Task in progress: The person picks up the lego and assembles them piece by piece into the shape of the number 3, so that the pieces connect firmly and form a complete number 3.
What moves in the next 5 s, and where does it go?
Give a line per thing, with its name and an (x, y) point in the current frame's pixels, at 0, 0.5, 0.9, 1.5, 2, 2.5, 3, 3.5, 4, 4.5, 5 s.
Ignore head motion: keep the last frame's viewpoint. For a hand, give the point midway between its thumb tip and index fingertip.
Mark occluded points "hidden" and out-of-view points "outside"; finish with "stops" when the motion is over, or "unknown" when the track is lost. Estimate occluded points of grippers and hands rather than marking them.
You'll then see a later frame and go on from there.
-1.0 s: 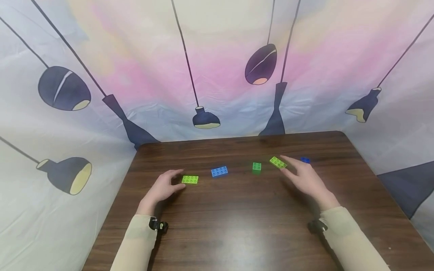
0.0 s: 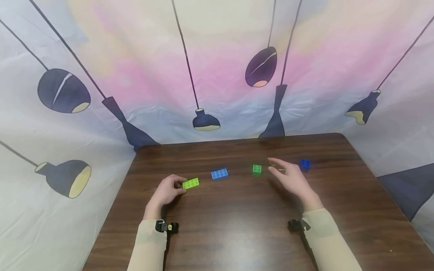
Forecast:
lime green flat lego plate: (191, 183) (194, 188) (198, 190) (207, 191) (220, 192) (233, 191) (246, 192) stops
left hand: (180, 186) (184, 191) (188, 192) (197, 194) (210, 194) (224, 193) (237, 194) stops
right hand: (264, 163) (259, 167) (258, 168) (257, 169) (256, 168) (255, 168) (251, 169) stops

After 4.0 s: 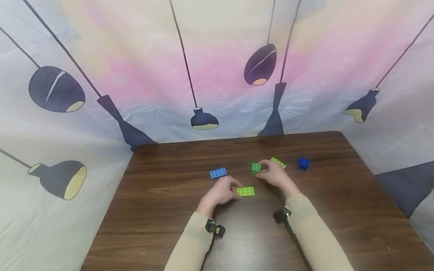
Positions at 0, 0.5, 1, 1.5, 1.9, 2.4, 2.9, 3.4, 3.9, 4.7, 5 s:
green square lego brick: (256, 168) (256, 168) (256, 168) (256, 166) (256, 169) (256, 176) (255, 181) (253, 184) stops
right hand: (252, 171) (252, 171) (252, 170) (253, 169) (253, 171) (251, 179) (250, 183) (248, 187) (247, 188) stops

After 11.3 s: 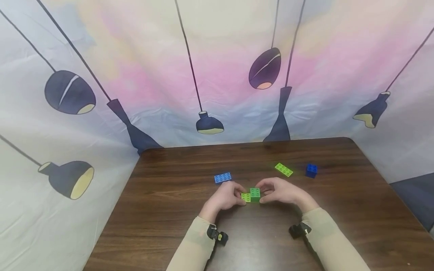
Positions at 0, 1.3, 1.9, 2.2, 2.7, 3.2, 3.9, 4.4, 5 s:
left hand: (240, 200) (241, 200) (241, 198) (239, 194) (220, 175) (218, 180) stops

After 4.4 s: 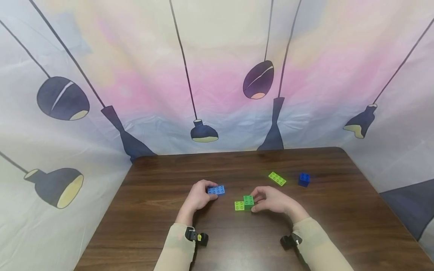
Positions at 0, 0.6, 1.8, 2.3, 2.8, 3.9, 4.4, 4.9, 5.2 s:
light blue flat lego plate: (216, 190) (217, 190) (225, 190) (233, 193) (237, 195) (240, 196) stops
left hand: (212, 192) (214, 190) (223, 192) (230, 194) (234, 196) (237, 198) stops

